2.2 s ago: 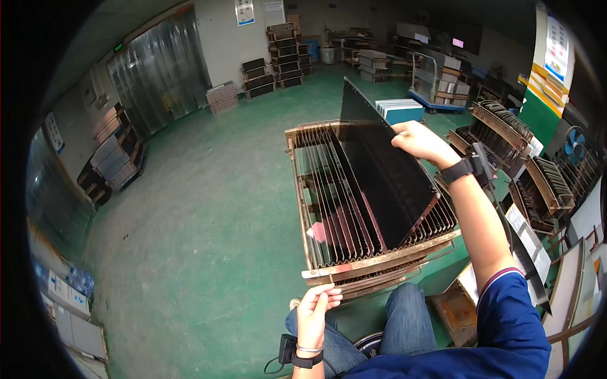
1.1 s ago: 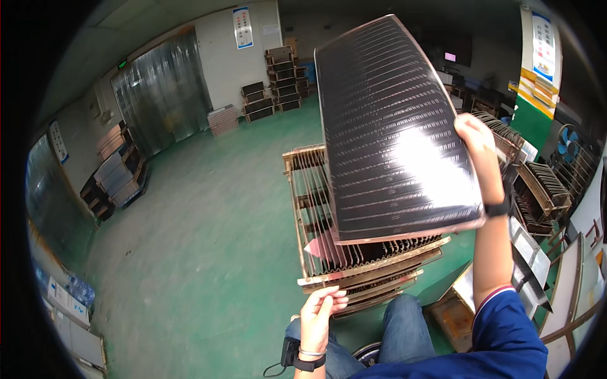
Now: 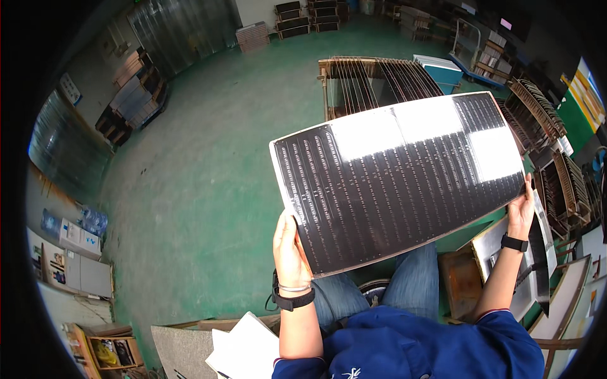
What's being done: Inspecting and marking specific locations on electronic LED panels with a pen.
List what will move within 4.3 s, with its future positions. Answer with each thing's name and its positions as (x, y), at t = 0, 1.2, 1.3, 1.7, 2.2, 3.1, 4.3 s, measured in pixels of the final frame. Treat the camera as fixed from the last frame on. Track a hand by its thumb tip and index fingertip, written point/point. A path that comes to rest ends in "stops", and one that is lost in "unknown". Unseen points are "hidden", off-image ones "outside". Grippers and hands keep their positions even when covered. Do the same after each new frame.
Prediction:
black copper-edged LED circuit panel: (403, 180) (424, 178) (421, 173) (429, 193) (420, 195) (419, 165) (419, 178)
left hand: (286, 217)/(295, 202) (236, 232)/(242, 214) (233, 231)/(239, 214) (251, 212)/(253, 198) (287, 224)/(288, 204) (262, 225)/(260, 203) (299, 223)/(291, 194)
right hand: (527, 182)/(525, 171) (522, 193)/(516, 178) (525, 190)/(520, 176) (533, 174)/(529, 162) (521, 189)/(517, 179) (513, 204)/(507, 190) (520, 206)/(518, 195)

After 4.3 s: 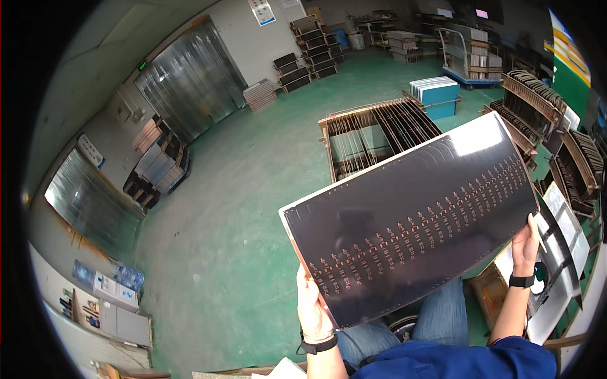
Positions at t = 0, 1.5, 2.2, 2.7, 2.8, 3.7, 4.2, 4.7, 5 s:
black copper-edged LED circuit panel: (417, 223) (402, 154) (397, 173) (389, 169) hidden hidden hidden hidden hidden
black copper-edged LED circuit panel: hidden hidden hidden hidden (384, 162) (407, 149) (412, 198) (417, 210) (404, 210)
white pen-like tool: hidden (406, 106) (395, 149) (376, 184) (377, 181) (511, 185) (530, 189) (547, 193) (557, 195)
left hand: (312, 282)/(305, 257) (389, 212)/(387, 204) (389, 211)/(387, 204) (387, 210)/(385, 204) (388, 209)/(386, 203) (325, 236)/(330, 220) (290, 259)/(297, 250) (291, 268)/(293, 252) (296, 271)/(293, 250)
right hand: (531, 215)/(528, 203) (402, 108)/(405, 116) (389, 142)/(395, 142) (381, 180)/(387, 183) (382, 179)/(388, 180) (492, 156)/(489, 150) (532, 174)/(527, 162) (530, 173)/(525, 162) (555, 172)/(546, 153)

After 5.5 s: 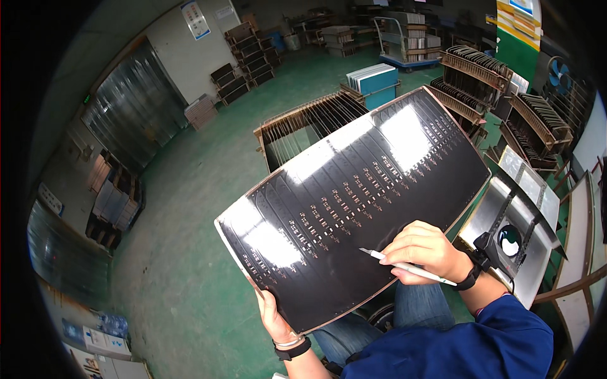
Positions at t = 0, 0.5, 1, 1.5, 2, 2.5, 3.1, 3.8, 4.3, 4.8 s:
black copper-edged LED circuit panel: (358, 207) (357, 204) (358, 204) (359, 204) (359, 206) (359, 204) (384, 240) (395, 207) (364, 155) (376, 107)
white pen-like tool: (408, 267) (408, 269) (410, 269) (411, 269) (445, 228) (480, 149) (495, 123) (471, 160) (448, 190) (463, 158)
left hand: (264, 291)/(253, 269) (266, 294)/(254, 268) (266, 294)/(255, 269) (267, 295)/(255, 268) (261, 293)/(252, 271) (235, 300)/(230, 275) (222, 292)/(216, 281) (261, 289)/(251, 273) (270, 277)/(260, 271) (302, 229)/(307, 218)
right hand: (394, 268)/(389, 260) (395, 269)/(391, 260) (397, 269)/(392, 260) (398, 269)/(393, 260) (431, 227)/(425, 213) (472, 143)/(459, 139) (497, 130)/(487, 119) (490, 141)/(476, 127) (455, 189)/(432, 165) (426, 130)/(420, 97)

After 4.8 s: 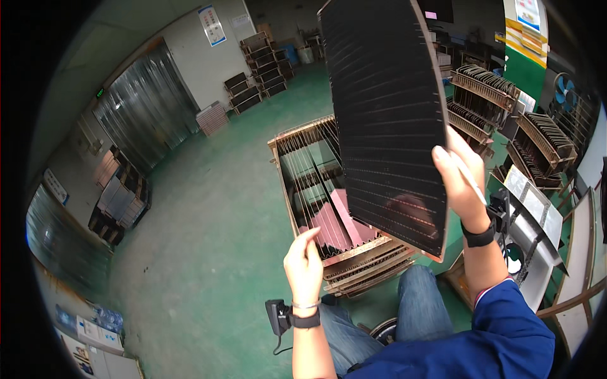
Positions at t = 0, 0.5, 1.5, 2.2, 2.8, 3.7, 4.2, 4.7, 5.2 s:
black copper-edged LED circuit panel: (389, 128) (344, 162) hidden hidden hidden hidden hidden hidden hidden
black copper-edged LED circuit panel: hidden hidden (328, 181) (343, 153) (361, 212) (353, 234) (363, 232) (409, 270) (389, 250)
white pen-like tool: (468, 177) (356, 132) (324, 200) (438, 203) hidden hidden hidden (484, 156) hidden
left hand: (311, 242)/(316, 231) (338, 229)/(336, 220) (338, 228)/(336, 221) (313, 252)/(305, 234) (269, 291)/(277, 281) (237, 309)/(247, 302) (235, 311)/(239, 301) (223, 312)/(225, 302) (264, 305)/(256, 286)
right hand: (434, 151)/(429, 120) (350, 134)/(353, 140) (330, 191)/(333, 190) (412, 189)/(402, 173) (487, 164)/(482, 154) (470, 188)/(462, 178) (471, 194)/(462, 185) (500, 172)/(493, 159) (489, 173)/(480, 161)

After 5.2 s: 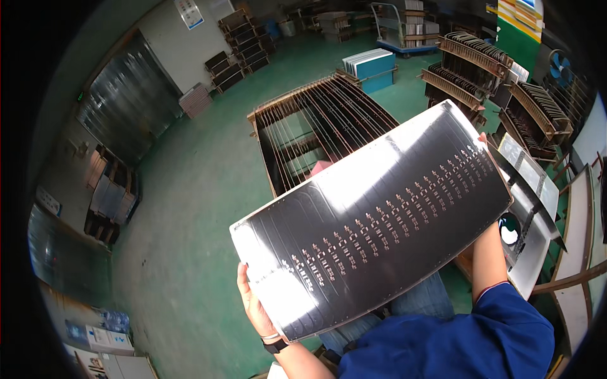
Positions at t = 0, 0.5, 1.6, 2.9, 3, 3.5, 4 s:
black copper-edged LED circuit panel: (377, 220) (374, 215) (319, 223) (319, 229) (319, 230) (300, 222) (305, 186)
white pen-like tool: hidden hidden (488, 183) (418, 236) (419, 236) (448, 181) (444, 226)
left hand: (252, 285)/(242, 265) (256, 289)/(250, 267) (322, 297)/(310, 273) unknown
right hand: (484, 138)/(474, 125) (480, 140)/(466, 128) (499, 183)/(475, 153) (408, 241)/(402, 228) (409, 240)/(403, 227) (436, 178)/(426, 163) (419, 231)/(406, 220)

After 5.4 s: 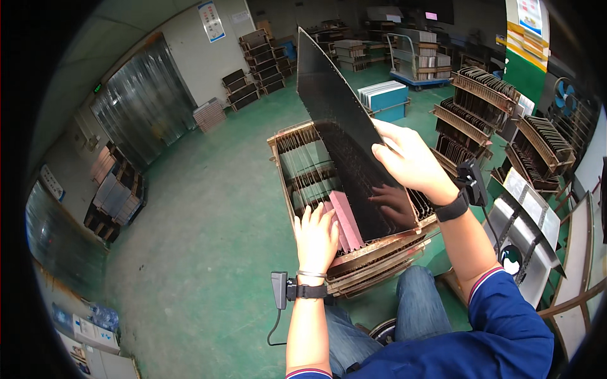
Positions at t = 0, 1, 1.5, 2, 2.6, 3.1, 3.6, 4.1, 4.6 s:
black copper-edged LED circuit panel: hidden (330, 182) (351, 134) (366, 160) (387, 168) (370, 209) (368, 236) (372, 241) (385, 252)
white pen-like tool: hidden (340, 180) (398, 186) (477, 198) (475, 207) (489, 207) (501, 207) (505, 224) hidden
left hand: (334, 224)/(331, 211) (334, 225)/(332, 215) (329, 219)/(328, 208) (313, 241)/(303, 221) (279, 287)/(296, 264) (280, 297)/(280, 283) (250, 310)/(252, 302) (234, 318)/(235, 308) (243, 309)/(238, 297)
right hand: (378, 146)/(360, 120) (330, 201)/(339, 196) (375, 90)/(378, 96) (450, 174)/(443, 175) (457, 181)/(448, 163) (493, 179)/(487, 164) (490, 197)/(477, 189) (489, 210)/(479, 202) (497, 181)/(486, 170)

